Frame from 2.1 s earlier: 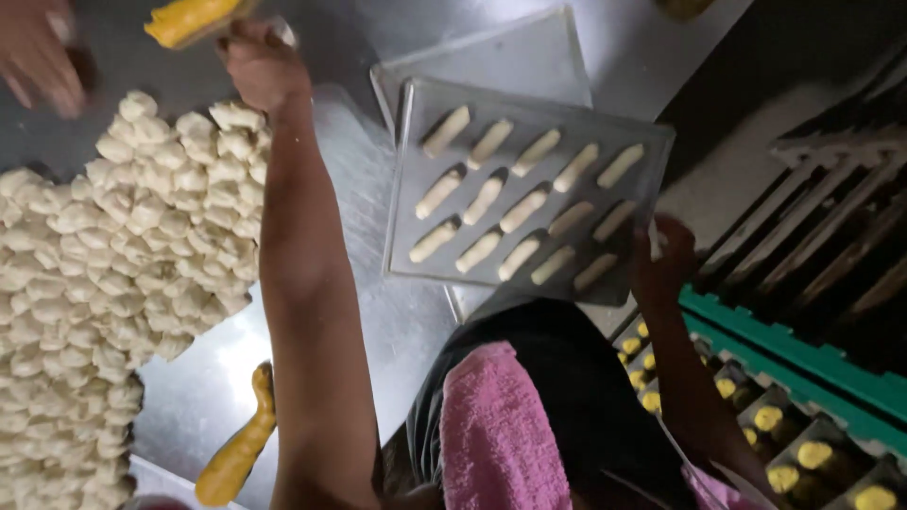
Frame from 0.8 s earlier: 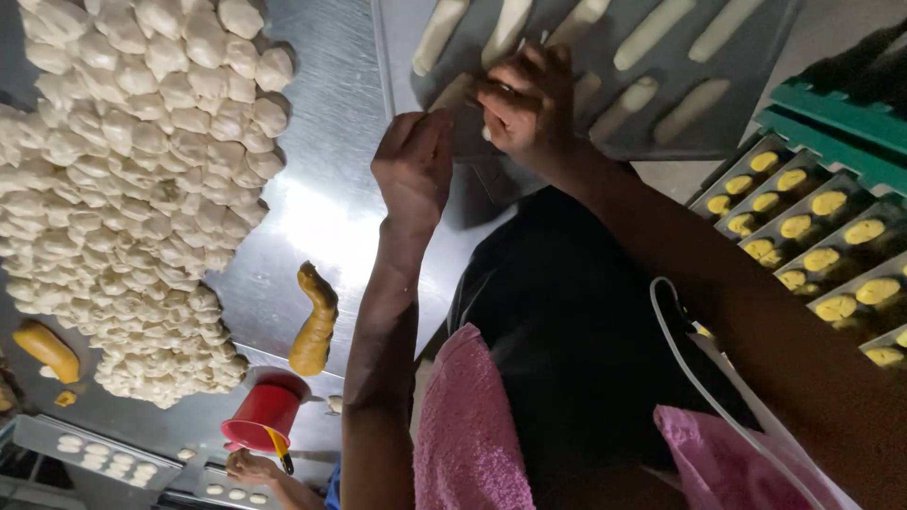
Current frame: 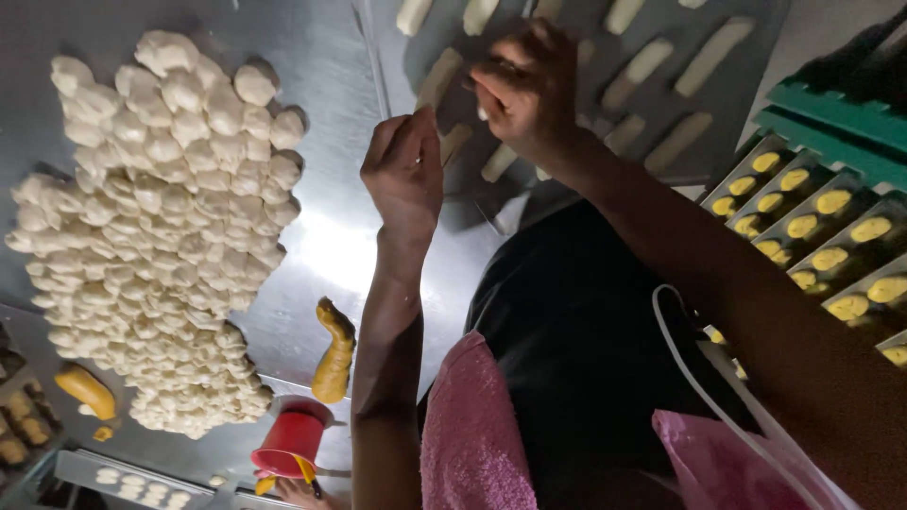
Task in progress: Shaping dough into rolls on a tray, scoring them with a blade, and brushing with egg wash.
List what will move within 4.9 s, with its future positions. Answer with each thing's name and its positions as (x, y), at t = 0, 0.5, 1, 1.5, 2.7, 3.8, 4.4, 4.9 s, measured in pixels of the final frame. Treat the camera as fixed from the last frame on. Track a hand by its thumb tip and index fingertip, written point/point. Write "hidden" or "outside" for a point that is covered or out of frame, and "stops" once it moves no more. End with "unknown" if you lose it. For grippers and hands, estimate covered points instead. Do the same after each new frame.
small scoring blade: hidden hidden hidden (433, 86) hidden outside (314, 153) (389, 260)
left hand: (430, 119)/(430, 106) (434, 130)/(437, 121) (432, 74)/(430, 58) (427, 107)/(431, 95) (494, 118)/(494, 112) outside (147, 24)/(149, 22) (391, 256)/(386, 253)
right hand: (477, 79)/(475, 71) (490, 72)/(483, 68) (481, 41)/(472, 28) (497, 42)/(484, 25) (531, 98)/(523, 79) (537, 96)/(539, 87) (520, 85)/(517, 74) (421, 174)/(413, 172)

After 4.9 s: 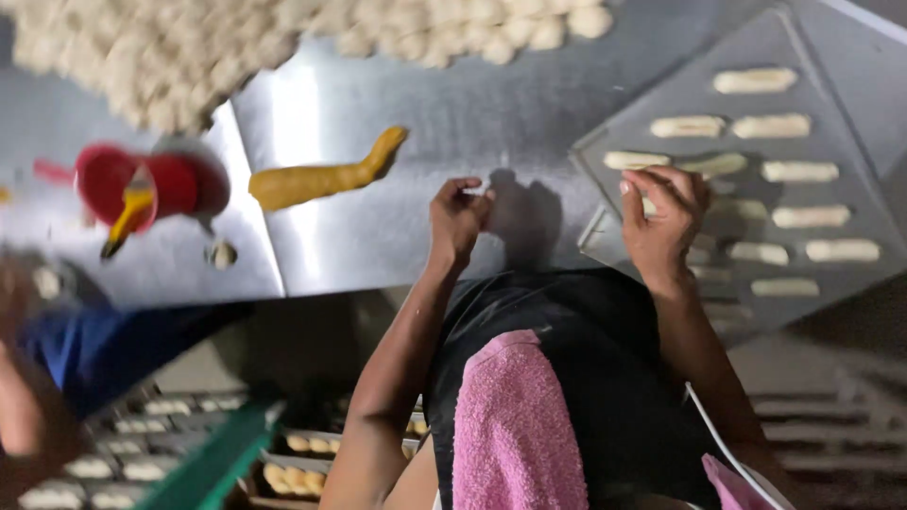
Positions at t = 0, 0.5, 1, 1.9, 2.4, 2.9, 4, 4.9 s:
small scoring blade: (479, 191) (319, 300) (395, 274) (600, 206) hidden hidden hidden hidden
left hand: (490, 192)/(480, 184) (299, 281)/(300, 277) (218, 252)/(195, 258) (586, 212)/(592, 203) (628, 239)/(642, 236) (618, 243)/(627, 243) (660, 260)/(665, 261) (690, 241)/(703, 239)
right hand: (624, 184)/(626, 177) (433, 226)/(428, 220) (459, 228)/(457, 221) (670, 255)/(675, 248) (650, 244)/(662, 241) (639, 242)/(657, 236) (683, 268)/(694, 268) (706, 256)/(724, 251)

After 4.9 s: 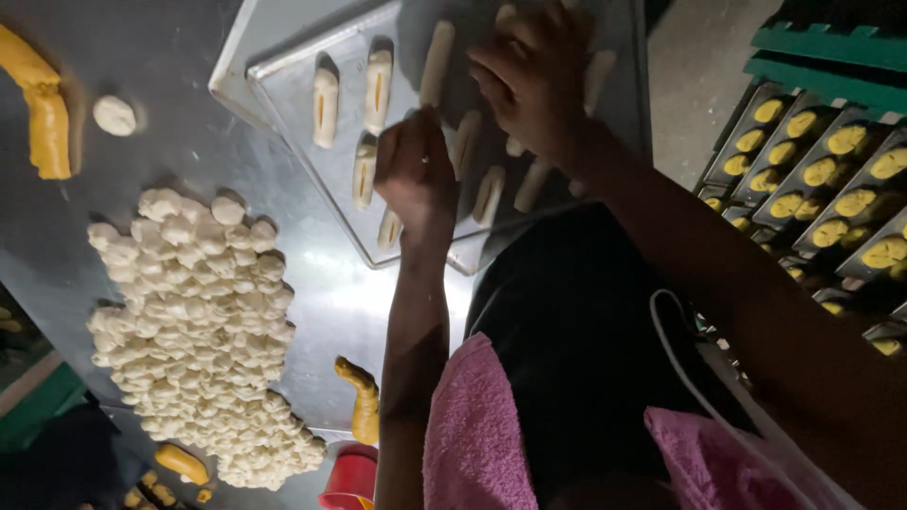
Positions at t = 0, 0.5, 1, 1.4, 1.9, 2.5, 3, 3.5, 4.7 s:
left hand: (432, 122)/(429, 111) (456, 119)/(452, 107) (484, 104)/(485, 94) (479, 126)/(484, 119) (531, 84)/(527, 94) (563, 140)/(549, 143) (555, 138)/(554, 141) (563, 174)/(560, 180) (502, 209)/(505, 215)
right hand: (485, 67)/(477, 54) (476, 75)/(465, 59) (515, 63)/(505, 41) (512, 62)/(500, 50) (542, 64)/(535, 44) (579, 80)/(580, 59) (562, 112)/(566, 102) (573, 154)/(583, 146) (522, 171)/(520, 174)

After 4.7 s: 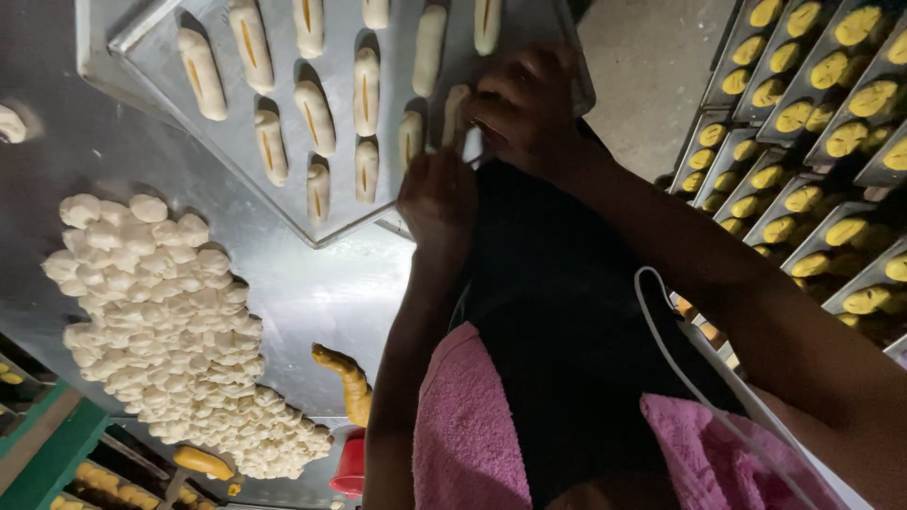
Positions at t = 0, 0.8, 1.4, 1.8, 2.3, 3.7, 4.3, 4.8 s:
metal baking tray of dough rolls: (357, 85) (357, 85) outside outside outside (237, 222) stops
small scoring blade: hidden hidden (385, 200) (403, 230) hidden hidden hidden hidden
red plastic dipper cup: (350, 465) (350, 465) (350, 465) (350, 465) (350, 465) (350, 465) (350, 494) (312, 402)
yellow-handled pastry brush: hidden hidden hidden (367, 424) (367, 424) (367, 424) (372, 438) (327, 433)
left hand: (453, 157)/(456, 164) (436, 99)/(436, 104) (388, 218)/(387, 209) (403, 246)/(408, 236) (458, 255)/(461, 248) (402, 416)/(401, 412) (383, 452)/(385, 451) (352, 421)/(349, 423)
right hand: (469, 111)/(467, 115) (450, 66)/(448, 51) outside outside outside (388, 333)/(388, 325) (377, 422)/(369, 421) (386, 464)/(363, 487)

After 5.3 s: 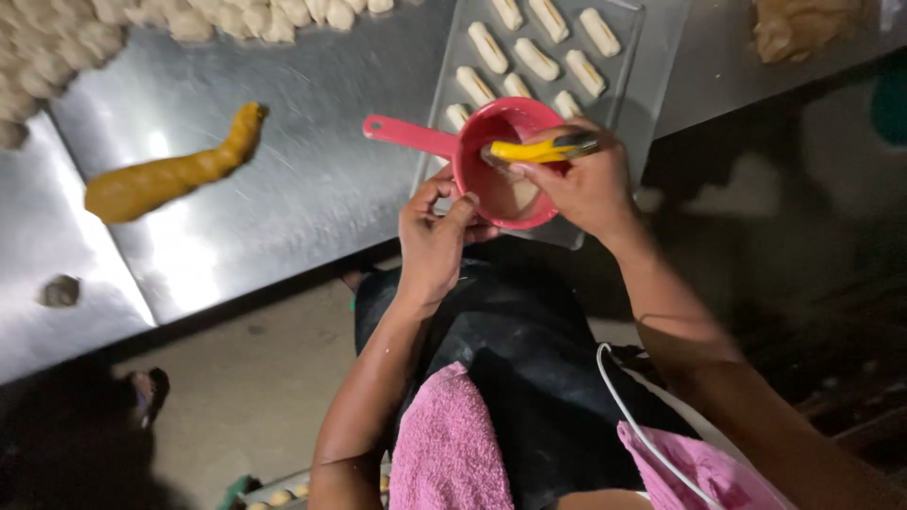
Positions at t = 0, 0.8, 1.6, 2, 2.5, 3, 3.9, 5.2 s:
red plastic dipper cup: (516, 162) (504, 153) (464, 148) (375, 170) (306, 217) (309, 203) (324, 207) (394, 141)
yellow-handled pastry brush: (531, 150) (541, 129) (558, 84) (513, 118) (479, 82) (504, 71) hidden (585, 47)
left hand: (470, 195)/(471, 193) (470, 197)/(467, 208) (438, 198)/(429, 205) (354, 225)/(352, 236) (287, 272)/(281, 281) (291, 254)/(287, 265) (305, 257)/(298, 271) (345, 150)/(343, 149)
right hand: (516, 167)/(525, 143) (528, 137)/(527, 131) (540, 95)/(552, 81) (498, 119)/(499, 113) (471, 75)/(480, 64) (516, 82)/(521, 83) unknown

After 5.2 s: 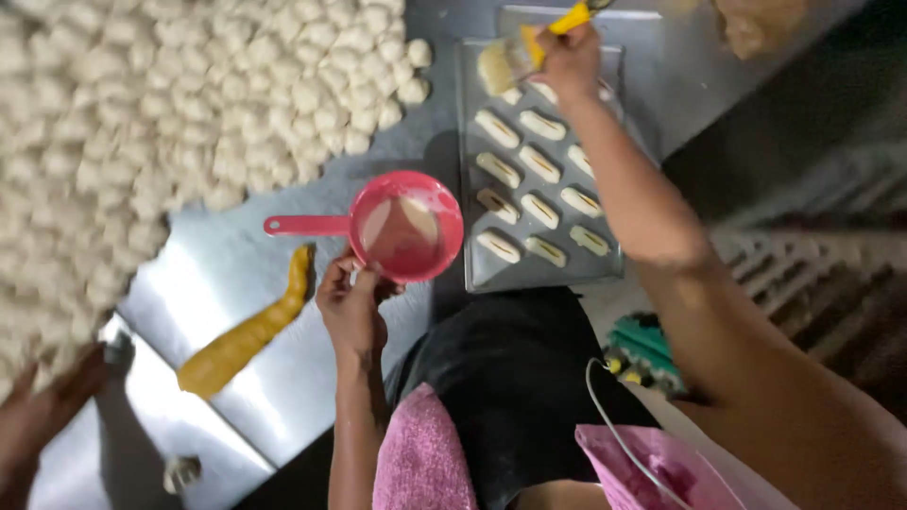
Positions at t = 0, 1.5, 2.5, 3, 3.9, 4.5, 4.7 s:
red plastic dipper cup: (405, 227) (419, 214) (411, 224) (404, 221) (400, 212) (392, 202) (397, 202)
yellow-handled pastry brush: (536, 45) hidden (490, 111) (659, 176) (659, 164) (585, 165) (662, 182)
left hand: (370, 262)/(368, 262) (386, 242)/(385, 243) (378, 257)/(374, 253) (369, 252)/(361, 249) (365, 252)/(357, 249) (361, 242)/(351, 240) (363, 241)/(353, 240)
right hand: (541, 26)/(549, 27) (607, 98)/(614, 101) (491, 112)/(503, 101) (646, 167)/(646, 182) (665, 173)/(658, 170) (584, 168)/(588, 162) (645, 174)/(647, 179)

